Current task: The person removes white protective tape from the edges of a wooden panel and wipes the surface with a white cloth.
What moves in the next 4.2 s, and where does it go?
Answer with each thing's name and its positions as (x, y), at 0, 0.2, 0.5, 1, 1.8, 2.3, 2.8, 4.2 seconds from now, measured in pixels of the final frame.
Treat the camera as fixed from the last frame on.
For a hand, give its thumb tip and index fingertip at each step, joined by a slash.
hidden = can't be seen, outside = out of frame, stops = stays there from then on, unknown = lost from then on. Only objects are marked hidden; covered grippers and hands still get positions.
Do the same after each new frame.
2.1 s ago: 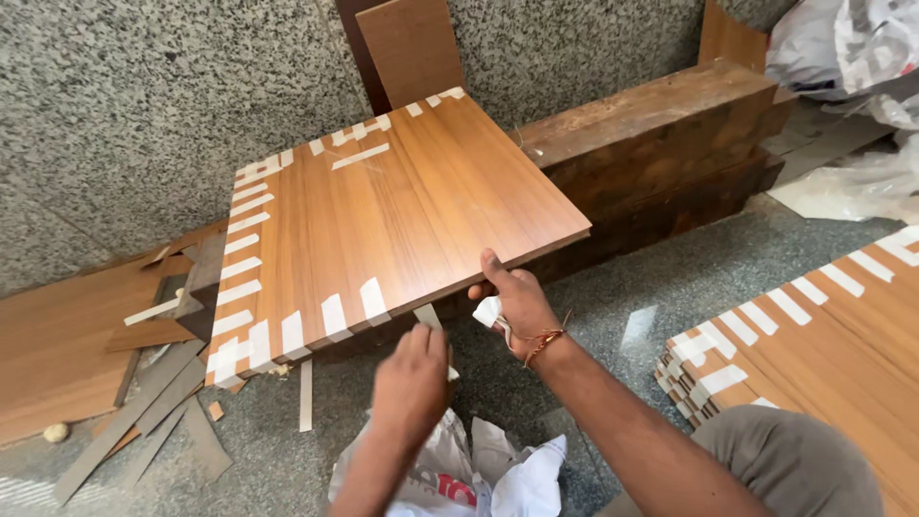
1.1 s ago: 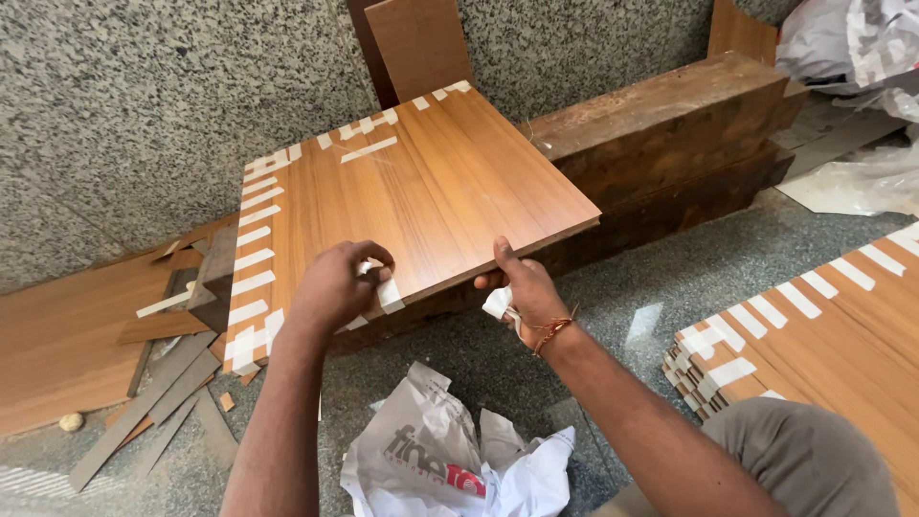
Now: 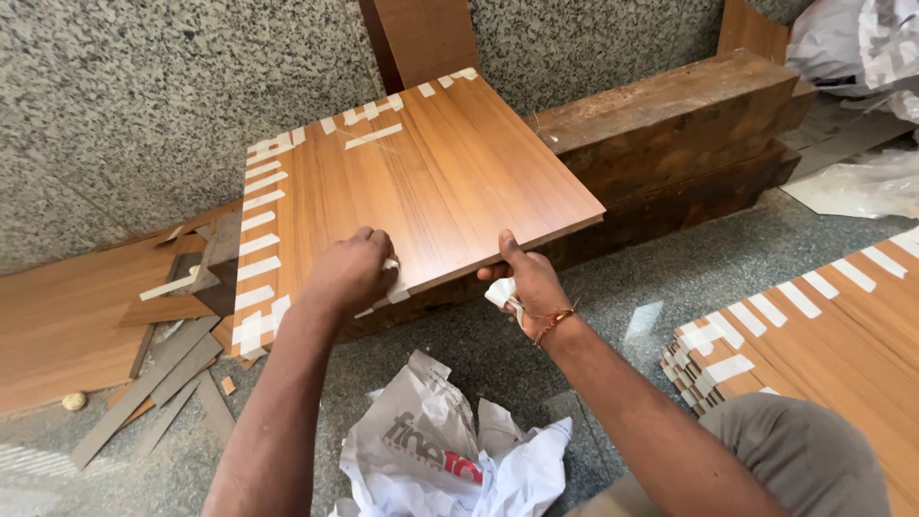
small crumpled white wad: (501, 294) (502, 289) (501, 292) (500, 296) (488, 284) (484, 289) (449, 301) (452, 302)
bunch of crumpled masking tape: (389, 266) (368, 268) (386, 287) (439, 382) (349, 267) (350, 269) (357, 272) (360, 277)
left hand: (386, 268)/(383, 257) (385, 274)/(382, 272) (391, 282)/(391, 274) (435, 361)/(434, 350) (362, 277)/(364, 269) stops
right hand: (507, 229)/(495, 261) (510, 229)/(494, 259) (510, 228)/(496, 253) (507, 226)/(491, 247) (514, 225)/(495, 242) (510, 233)/(496, 246) (465, 242)/(456, 260) (461, 244)/(454, 262)

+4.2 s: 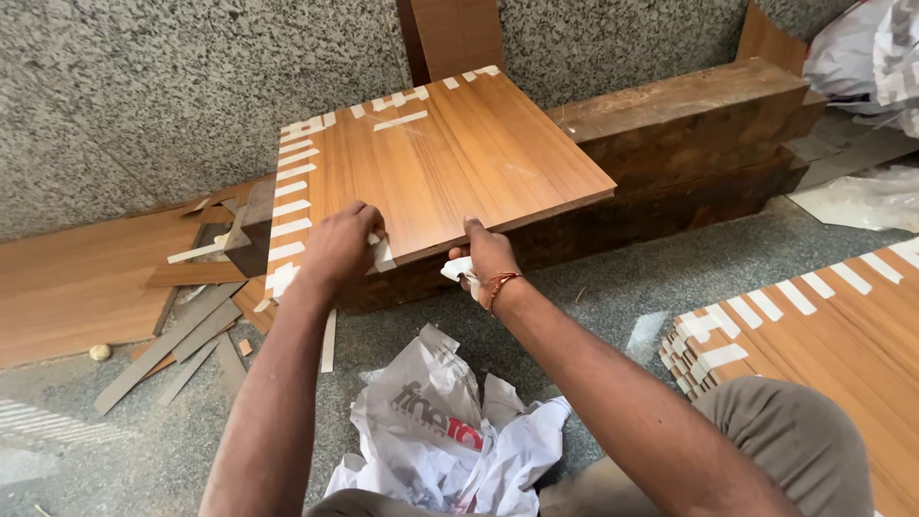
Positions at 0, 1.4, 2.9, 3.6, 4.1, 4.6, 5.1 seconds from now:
bunch of crumpled masking tape: (373, 238) (414, 325) (327, 238) (319, 233) (335, 242) (377, 340) (382, 314)
white tape strip: (343, 254) (343, 254) (343, 254) (343, 254) (350, 251) (355, 280) hidden
left hand: (371, 235)/(376, 229) (423, 320)/(410, 302) (345, 248)/(345, 237) (335, 236)/(335, 238) (342, 246)/(344, 238) (360, 321)/(372, 306) (388, 312)/(379, 305)

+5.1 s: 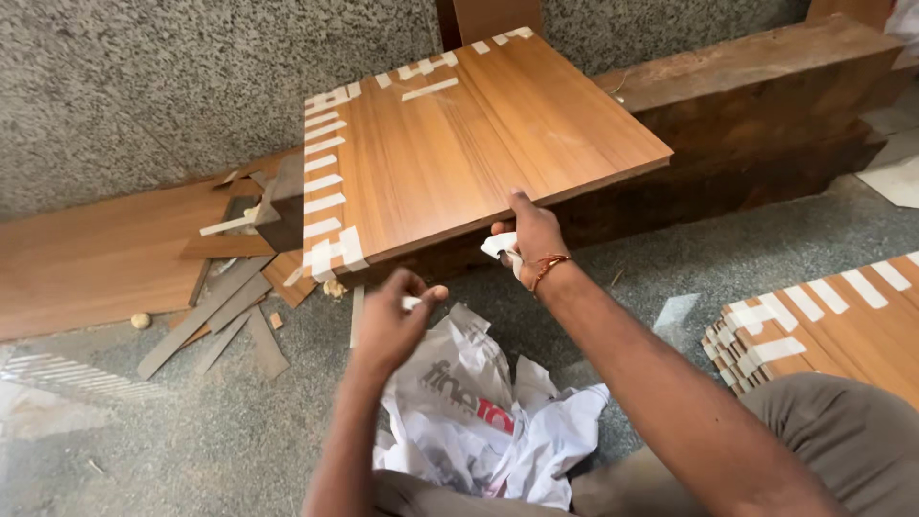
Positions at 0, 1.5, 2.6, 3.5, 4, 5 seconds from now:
bunch of crumpled masking tape: (412, 302) (321, 253) hidden (336, 232) (338, 224) (345, 240)
left hand: (418, 299)/(409, 292) (334, 257)/(332, 252) (410, 302)/(421, 298) (343, 242)/(346, 234) (343, 235)/(353, 227) (343, 236)/(343, 231)

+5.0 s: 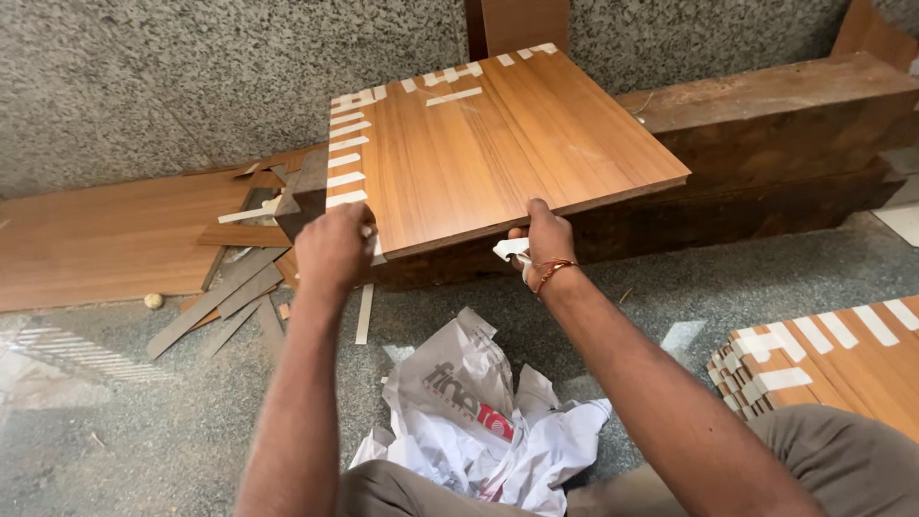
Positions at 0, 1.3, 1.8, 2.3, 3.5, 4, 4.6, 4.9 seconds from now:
bunch of crumpled masking tape: (366, 231) (334, 227) (330, 230) (325, 235) (316, 244) (352, 329) (293, 320) (264, 304)
left hand: (365, 227)/(365, 222) (338, 237)/(347, 226) (347, 237)/(344, 237) (344, 242)/(340, 236) (331, 244)/(330, 224) (339, 315)/(355, 301) (351, 304)/(355, 297) (309, 317)/(328, 304)

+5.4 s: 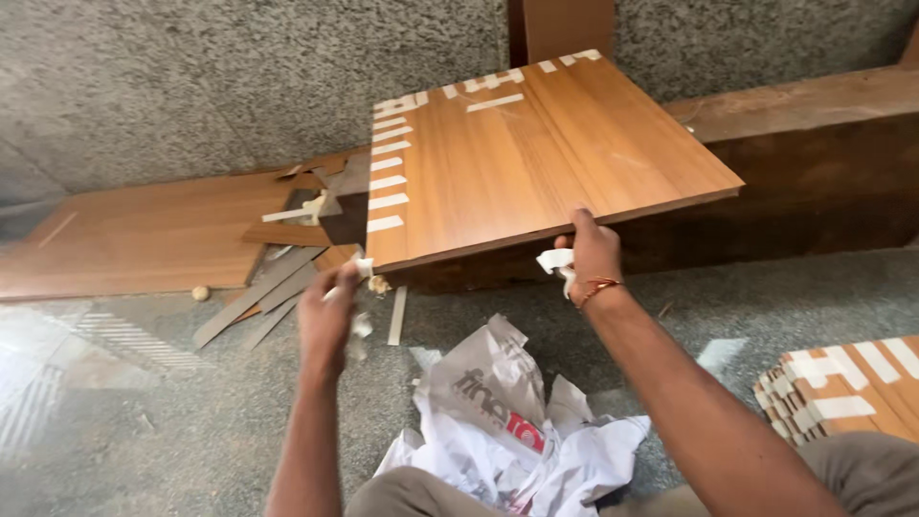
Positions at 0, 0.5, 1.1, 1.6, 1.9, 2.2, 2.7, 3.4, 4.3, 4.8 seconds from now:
wooden panel with taped edges: (537, 162) (538, 152) (570, 177) (545, 186) (524, 158) (533, 177) (526, 169) (503, 163) stops
small crumpled white wad: (556, 261) (567, 259) (695, 281) hidden hidden hidden (793, 193) hidden hidden hidden
bunch of crumpled masking tape: (356, 327) (334, 276) (438, 285) (533, 334) (583, 288) (578, 308) (507, 318) (571, 287) stops
left hand: (352, 277)/(347, 279) (328, 224)/(340, 247) (441, 219)/(463, 223) (509, 265)/(523, 271) (558, 217)/(573, 240) (577, 262)/(587, 317) (495, 261)/(515, 268) (550, 230)/(571, 253) (546, 233)/(567, 253) (546, 233)/(565, 260)
right hand: (581, 207)/(571, 223) (583, 209)/(577, 232) (724, 220)/(703, 239) (716, 144)/(705, 175) (710, 172)/(702, 203) (729, 173)/(706, 194) (820, 144)/(817, 146) (686, 188)/(690, 192) (674, 201)/(688, 195) (685, 299)/(693, 293)

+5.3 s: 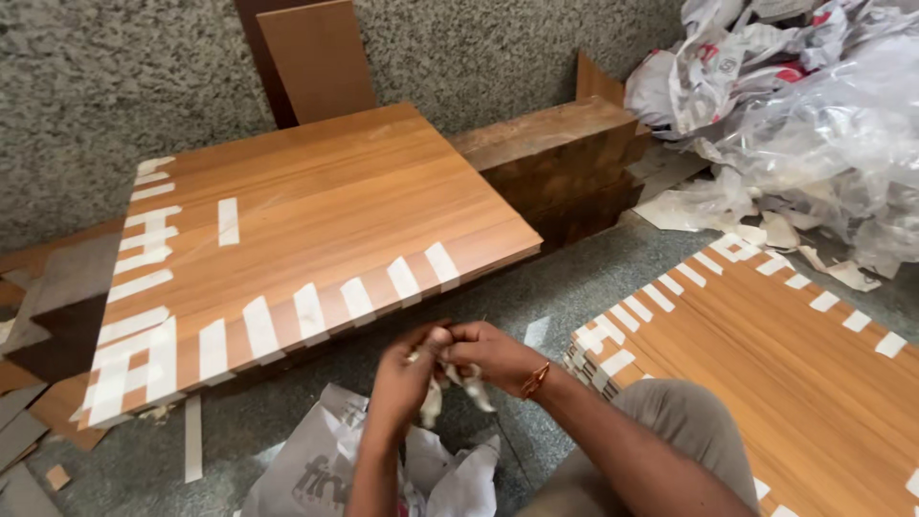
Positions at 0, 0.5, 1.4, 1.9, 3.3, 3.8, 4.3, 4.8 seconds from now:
bunch of crumpled masking tape: (442, 376) (428, 379) (395, 376) (388, 350) (388, 337) (381, 353) stops
left hand: (433, 331)/(437, 324) (397, 354)/(394, 342) (365, 326)/(371, 323) (351, 296)/(383, 295) (352, 280)/(391, 289) (353, 295)/(386, 293) stops
right hand: (446, 349)/(448, 361) (472, 310)/(440, 331) (434, 299)/(417, 300) (439, 231)/(443, 231) (456, 392)/(458, 383) (411, 234)/(418, 234) (404, 249)/(411, 248) (404, 242)/(408, 244)

